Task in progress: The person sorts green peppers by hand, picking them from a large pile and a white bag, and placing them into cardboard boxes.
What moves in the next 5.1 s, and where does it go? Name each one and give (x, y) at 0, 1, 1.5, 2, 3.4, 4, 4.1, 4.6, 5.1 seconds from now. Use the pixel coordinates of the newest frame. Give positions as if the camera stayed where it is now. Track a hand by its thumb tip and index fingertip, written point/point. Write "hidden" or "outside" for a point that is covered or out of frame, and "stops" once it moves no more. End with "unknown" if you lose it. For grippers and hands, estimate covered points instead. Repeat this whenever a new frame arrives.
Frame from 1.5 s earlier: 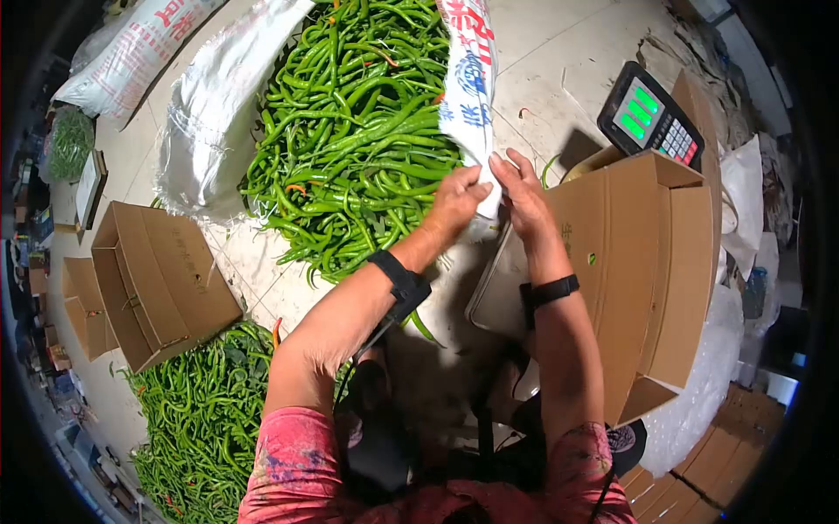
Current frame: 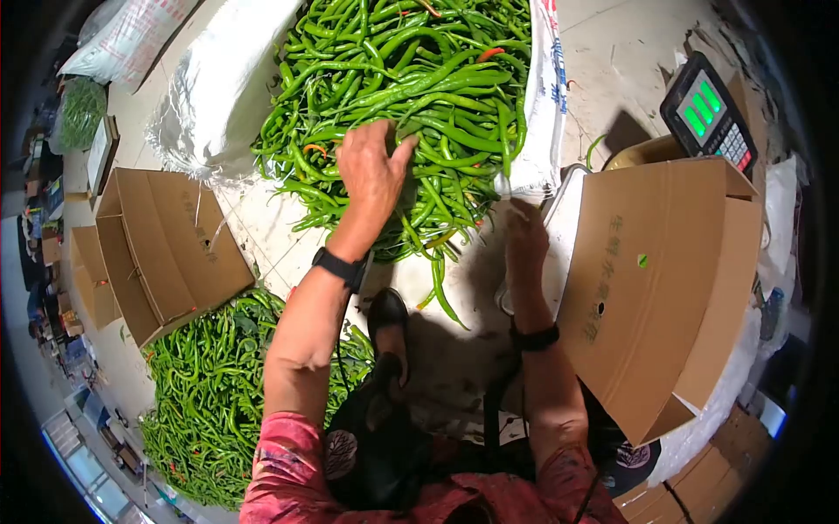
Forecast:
long green pepper: hidden (431, 97) (449, 99) (294, 230) hidden hidden hidden hidden hidden
hooked green pepper: hidden hidden hidden (456, 233) (499, 246) stops
thin yellow-green pepper: hidden hidden hidden hidden (404, 219) (366, 303) (365, 309) (350, 331) (399, 362)
slender green pepper: (442, 293) (442, 293) (442, 293) (442, 293) (441, 286) (421, 301) (425, 303) (438, 296) (426, 306)
left hand: (411, 144)/(393, 129) (408, 134)/(388, 119) (406, 126)/(398, 115) (225, 245)/(224, 236) (420, 235)/(404, 223) (391, 323)/(398, 320) (390, 328)/(399, 325) (371, 343)/(383, 315) (417, 392)/(429, 360)
right hand: (513, 215)/(513, 204) (459, 151)/(469, 129) (475, 213)/(469, 194) (472, 253)/(474, 229) (447, 320)/(451, 309) (435, 326)/(419, 313) (430, 332)/(415, 318) (455, 348)/(444, 333) (462, 395)/(453, 376)

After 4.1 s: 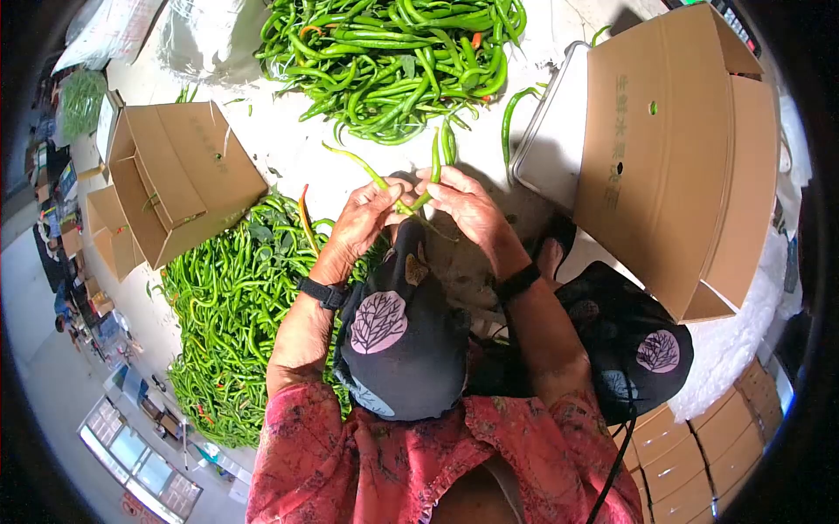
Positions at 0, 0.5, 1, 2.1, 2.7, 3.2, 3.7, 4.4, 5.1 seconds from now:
thin yellow-green pepper: (367, 169) (347, 180) (385, 166) (191, 367) hidden hidden hidden hidden hidden
slender green pepper: (434, 173) (447, 165) (429, 158) (451, 175) stops
short green pepper: hidden hidden hidden hidden hidden (364, 103) (347, 151) hidden hidden
left hand: (394, 187)/(405, 186) (368, 187)/(383, 165) (408, 204)/(422, 173) (190, 363)/(203, 336) (329, 303)/(326, 297) (377, 107)/(366, 108) (333, 177)/(328, 183) (282, 322)/(281, 313) (401, 146)/(414, 147)
right hand: (435, 185)/(420, 175) (464, 203)/(452, 188) (467, 225)/(452, 196) (477, 253)/(462, 238) (485, 243)/(477, 241) (473, 235)/(467, 230) (460, 230)/(453, 226) stops

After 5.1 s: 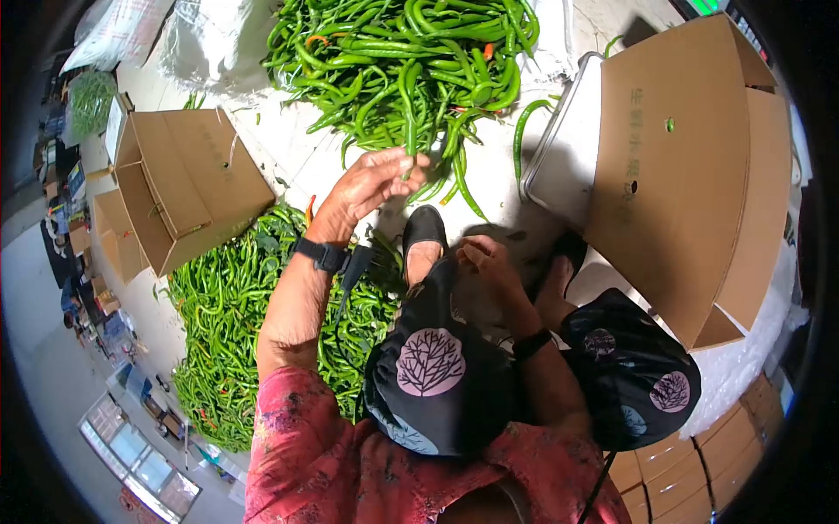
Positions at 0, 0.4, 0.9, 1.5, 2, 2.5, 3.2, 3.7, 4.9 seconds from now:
hooked green pepper: (519, 131) (519, 131) (519, 131) (519, 131) (519, 131) (519, 131) (519, 131) (519, 131) (507, 202)
bunch of long green peppers: (410, 131) (461, 221) (517, 203) (512, 204) (500, 207) (534, 194) (521, 222) (500, 224) (535, 229)
straight green pepper: hidden hidden hidden (443, 145) (448, 184) (401, 148) hidden hidden hidden
left hand: (409, 162)/(423, 163) (428, 269)/(437, 263) (465, 139)/(473, 126) (437, 189)/(451, 172) (448, 209)/(434, 156) (398, 172)/(403, 152) (468, 198)/(456, 201) (481, 256)/(489, 253) (495, 222)/(510, 206)
right hand: (466, 246)/(461, 243) (462, 238)/(448, 224) (506, 213)/(498, 209) (500, 219)/(489, 213) (495, 216)/(481, 197) (536, 197)/(510, 169) (508, 227)/(503, 228) (491, 236)/(486, 235) (541, 234)/(519, 199)

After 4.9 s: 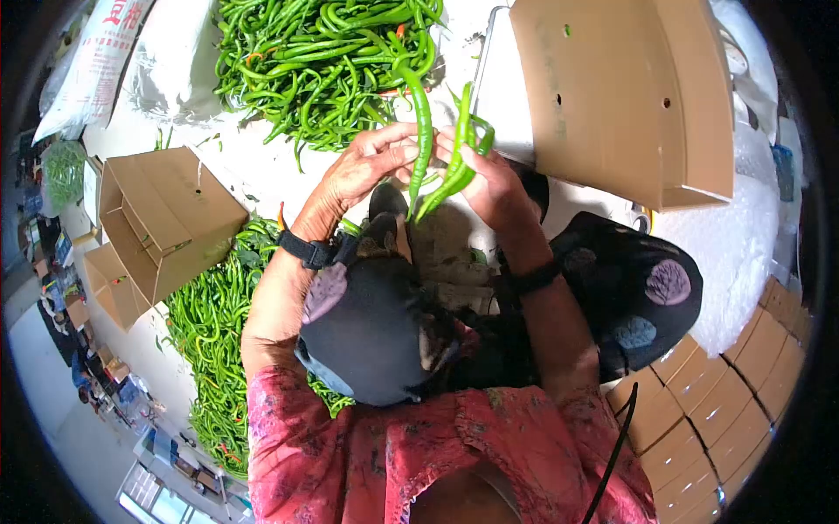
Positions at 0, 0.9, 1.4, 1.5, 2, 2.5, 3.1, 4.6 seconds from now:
bunch of long green peppers: (460, 151) (547, 153) (670, 228) (686, 229) (797, 185) hidden hidden hidden
left hand: (418, 149)/(432, 137) (345, 195)/(351, 163) (317, 244)/(323, 221) (311, 266)/(315, 244) (319, 301)/(321, 285) (338, 239)/(339, 230) (262, 115)/(256, 98) (335, 56)/(320, 56)
right hand: (463, 150)/(441, 132) (496, 221)/(487, 156) (713, 229)/(703, 143) (732, 230)/(722, 146) unknown

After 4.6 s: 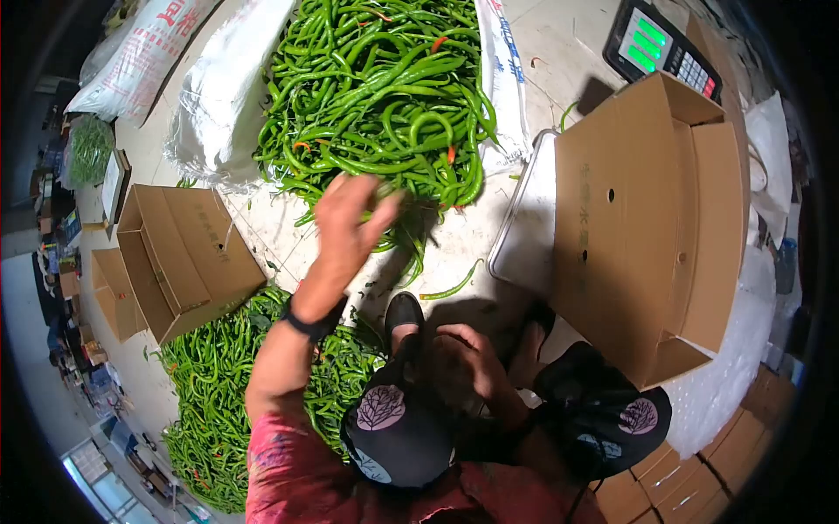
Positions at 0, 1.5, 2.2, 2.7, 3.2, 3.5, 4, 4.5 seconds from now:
curved green pepper: hidden hidden hidden (478, 146) (450, 182) (344, 308) hidden hidden
handful of green peppers: hidden hidden hidden hidden hidden hidden (355, 142) (424, 204)
left hand: (393, 198)/(379, 194) (244, 118)/(244, 114) (368, 291)/(374, 279) (465, 163)/(452, 154) (399, 198)/(396, 185) (281, 320)/(283, 314) (339, 199)/(343, 147) (385, 208)/(394, 196)
right hand: (445, 343)/(439, 333) (451, 338)/(443, 323) (452, 348)/(442, 328) (459, 327)/(450, 321) (465, 334)/(455, 326) (456, 336)/(448, 331) (448, 337)/(439, 328) (445, 329)/(439, 321)

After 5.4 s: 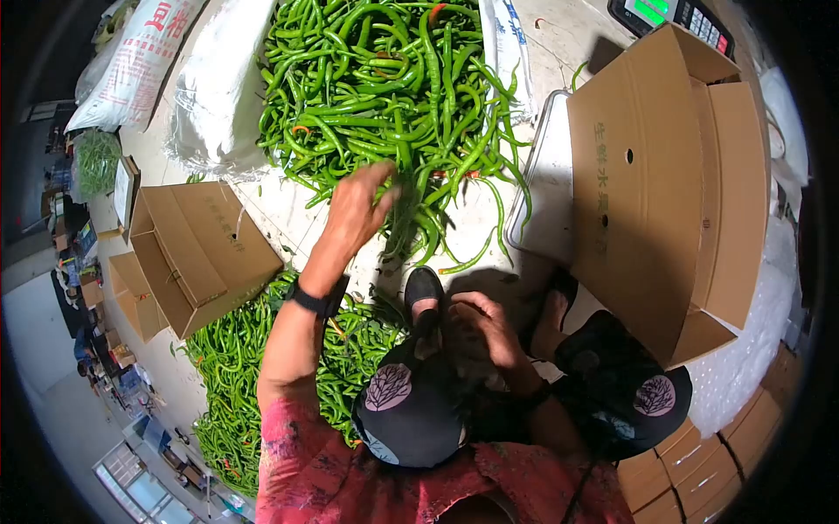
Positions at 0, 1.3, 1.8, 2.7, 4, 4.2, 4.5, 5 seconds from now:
bunch of thick green peppers: hidden (385, 64) (335, 145) (427, 294) (463, 292) (508, 282) (512, 275) (506, 305)
small bunch of green peppers: hidden hidden hidden hidden (407, 214) (407, 214) (404, 172) (292, 271)
left hand: (393, 197)/(390, 174) (389, 87)/(387, 73) (338, 170)/(341, 139) (390, 310)/(392, 298) (429, 319)/(430, 295) (415, 252)/(410, 245) (409, 192)/(393, 180) (297, 255)/(308, 246)
right hand: (461, 308)/(454, 300) (460, 302)/(453, 296) (455, 314)/(447, 307) (456, 308)/(441, 294) (461, 302)/(454, 281) (491, 288)/(491, 273) (493, 282)/(493, 278) (488, 302)/(480, 280)

